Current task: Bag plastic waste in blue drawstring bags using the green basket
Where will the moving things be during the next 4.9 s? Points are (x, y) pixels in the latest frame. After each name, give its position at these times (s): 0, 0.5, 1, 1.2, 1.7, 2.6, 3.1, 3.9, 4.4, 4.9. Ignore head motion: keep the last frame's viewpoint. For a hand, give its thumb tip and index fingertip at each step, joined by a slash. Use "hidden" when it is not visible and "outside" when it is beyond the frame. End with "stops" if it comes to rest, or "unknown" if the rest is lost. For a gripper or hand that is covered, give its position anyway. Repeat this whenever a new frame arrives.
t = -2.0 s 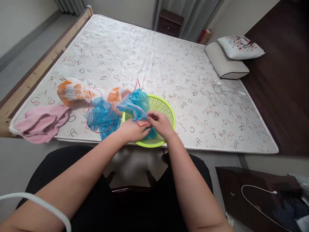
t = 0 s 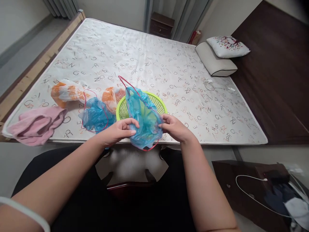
green plastic mesh basket: (142, 115) (142, 115) (142, 115) (142, 115) (142, 115) (142, 115) (142, 115) (139, 118) (139, 127) (140, 126)
blue bag with red drawstring: (143, 119) (145, 120) (147, 121) (147, 122) (144, 116) (136, 123) (143, 118) (140, 120) (139, 127) (140, 127)
left hand: (137, 131)/(138, 128) (113, 138)/(116, 132) (126, 129)/(119, 124) (129, 130)/(120, 125) (120, 113)/(119, 114) (115, 131)/(114, 127) (118, 113)/(120, 104) (118, 103)/(119, 102) (123, 106)/(124, 107) (123, 105)/(122, 103)
right hand: (157, 126)/(157, 123) (169, 136)/(166, 132) (164, 133)/(160, 127) (165, 135)/(159, 129) (161, 124)/(158, 115) (162, 131)/(158, 127) (168, 117)/(169, 113) (163, 108)/(163, 107) (165, 112)/(162, 110) (166, 112)/(164, 104)

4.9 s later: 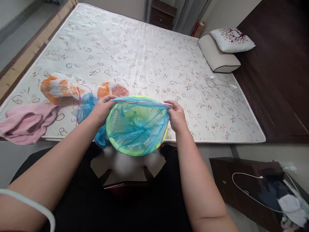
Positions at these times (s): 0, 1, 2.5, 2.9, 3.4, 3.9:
green plastic mesh basket: (138, 126) (142, 128) (141, 128) (138, 121) (143, 122) (147, 123)
blue bag with red drawstring: (138, 126) (142, 129) (141, 128) (139, 122) (143, 124) (148, 124)
left hand: (120, 102)/(119, 101) (127, 109)/(125, 108) (125, 101)/(129, 104) (124, 101)/(125, 102) (128, 107)/(128, 99) (131, 111)/(132, 100)
right hand: (166, 111)/(164, 102) (165, 107)/(164, 104) (168, 104)/(168, 104) (166, 107)/(166, 111) (161, 120)/(162, 122) (179, 105)/(177, 102)

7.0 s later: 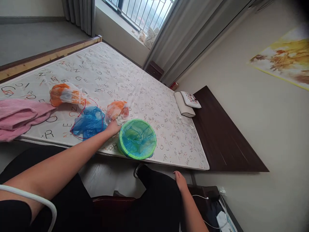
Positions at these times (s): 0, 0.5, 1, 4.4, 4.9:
green plastic mesh basket: (137, 139) (137, 139) (137, 139) (126, 129) (131, 123)
blue bag with red drawstring: (138, 139) (138, 139) (138, 139) (133, 127) (137, 126)
crumpled orange and white plastic bag: hidden (142, 99) (138, 137) hidden (131, 126)
right hand: (176, 172)/(173, 174) (173, 169)/(171, 172) (171, 167)/(169, 171) unknown

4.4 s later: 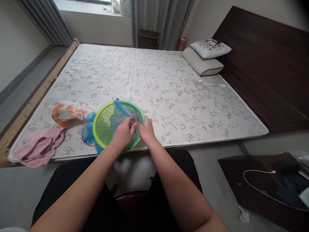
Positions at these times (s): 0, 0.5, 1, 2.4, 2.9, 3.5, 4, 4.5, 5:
green plastic mesh basket: (118, 126) (122, 119) stops
blue bag with red drawstring: (126, 121) (127, 119) (126, 120) (111, 117) (113, 124) (110, 120) (113, 120) (112, 116) (105, 124)
crumpled orange and white plastic bag: hidden (127, 120) hidden (120, 118) hidden hidden hidden hidden hidden
left hand: (134, 124)/(133, 119) (107, 109)/(108, 112) (126, 115)/(124, 113) (77, 98)/(81, 95) unknown

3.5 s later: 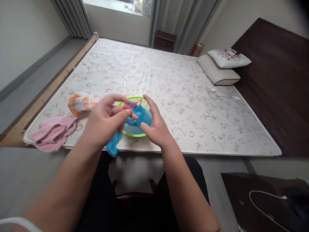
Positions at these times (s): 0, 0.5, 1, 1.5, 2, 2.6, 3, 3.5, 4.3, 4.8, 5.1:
blue bag with red drawstring: (136, 119) (136, 119) (136, 115) (136, 123) (141, 126) (135, 122) (135, 123) (137, 127) (134, 126) (141, 128) (141, 128)
left hand: (130, 109)/(127, 103) (124, 106)/(119, 95) (92, 92)/(94, 105) (107, 95)/(128, 108) (142, 125)/(145, 116) (151, 134)/(156, 133) (157, 141)/(154, 140) (143, 133)/(144, 137) (138, 121)/(142, 125) (135, 124)/(136, 127) (128, 120)/(132, 117)
right hand: (140, 121)/(142, 97) (171, 102)/(168, 104) (195, 101)/(190, 106) (168, 102)/(159, 105) (153, 106)/(154, 111) (163, 97)/(158, 110) (160, 103)/(153, 117) (145, 123)/(142, 124) (141, 142)/(144, 141) (136, 132)/(137, 122) (129, 132)/(131, 121)

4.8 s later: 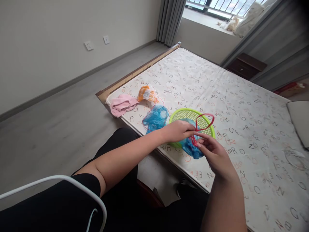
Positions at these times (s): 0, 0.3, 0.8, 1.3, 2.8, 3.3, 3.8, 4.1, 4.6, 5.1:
green plastic mesh basket: (191, 130) (191, 130) (191, 130) (191, 130) (180, 132) (177, 131) (173, 129) (161, 131) (177, 128) (177, 128)
blue bag with red drawstring: (191, 140) (191, 141) (190, 138) (191, 131) (177, 83) (168, 86) stops
blue bag with red drawstring: (155, 119) (155, 119) (155, 119) (155, 119) (155, 119) (165, 112) (179, 100) (184, 113) (223, 140) (201, 136)
left hand: (199, 136)/(196, 139) (196, 129)/(199, 128) (196, 128)/(199, 133) (186, 112)/(189, 117) (174, 131)/(171, 118) unknown
right hand: (196, 143)/(196, 135) (189, 140)/(191, 129) (207, 131)/(207, 134) (245, 143)/(245, 146) (175, 82)/(177, 76) unknown

